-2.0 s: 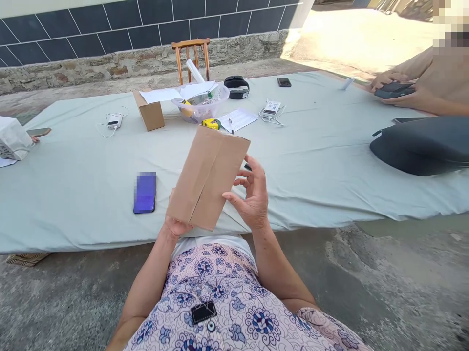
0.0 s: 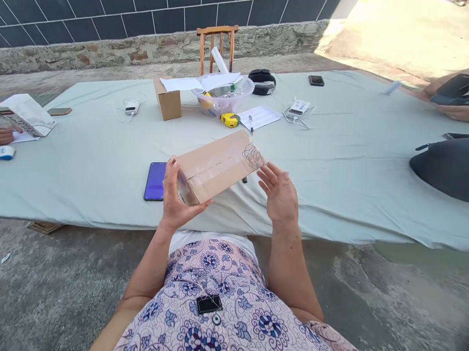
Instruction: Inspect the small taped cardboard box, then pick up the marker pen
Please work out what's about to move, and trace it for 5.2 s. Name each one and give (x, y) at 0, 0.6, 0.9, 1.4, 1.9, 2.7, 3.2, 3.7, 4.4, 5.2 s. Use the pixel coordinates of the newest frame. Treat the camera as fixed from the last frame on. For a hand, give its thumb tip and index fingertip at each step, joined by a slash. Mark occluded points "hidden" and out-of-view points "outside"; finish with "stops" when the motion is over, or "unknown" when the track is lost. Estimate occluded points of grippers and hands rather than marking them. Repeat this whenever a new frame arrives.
black marker pen: (245, 178) (245, 178) (245, 178) (245, 178) (245, 178) (245, 178) (245, 178) hidden hidden (257, 166)
left hand: (211, 202)/(180, 163) (239, 211)/(214, 172) (226, 198)/(206, 165) (199, 180)/(194, 167) (199, 185)/(193, 184) (217, 194)/(222, 199) (221, 198)/(225, 203) (190, 183)/(227, 197) (187, 182)/(221, 195) (196, 184)/(218, 195)
right hand: (284, 171)/(266, 164) (220, 212)/(244, 164) (241, 186)/(245, 164) (236, 184)/(241, 163) (235, 183)/(247, 160) (216, 178)/(204, 162) (233, 170)/(241, 149) (228, 162)/(233, 152) (236, 161)/(237, 143) (249, 168)/(249, 163)

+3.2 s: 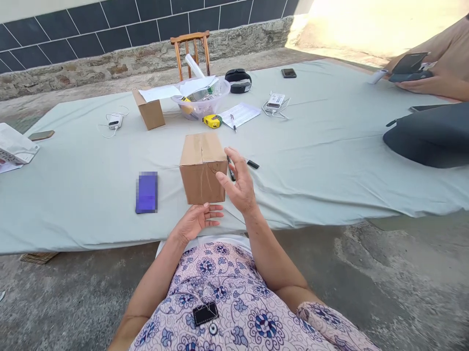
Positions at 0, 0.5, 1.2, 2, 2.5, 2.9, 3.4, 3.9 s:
small taped cardboard box: (204, 169) (201, 170) (194, 169) stops
black marker pen: (231, 170) hidden hidden (242, 165) (227, 179) (243, 164) (250, 161) (229, 172)
left hand: (210, 202)/(217, 206) (180, 192)/(218, 200) (177, 191)/(211, 199) (186, 192)/(209, 199) (193, 192)/(208, 199) (194, 193)/(209, 200) (193, 193)/(209, 200) (192, 191)/(207, 196)
right hand: (217, 174)/(222, 152) (210, 166)/(215, 156) (218, 164)/(217, 147) (235, 169)/(234, 163) (221, 186)/(217, 181) (239, 167)/(233, 165) (243, 165)/(241, 160) (228, 178)/(226, 169)

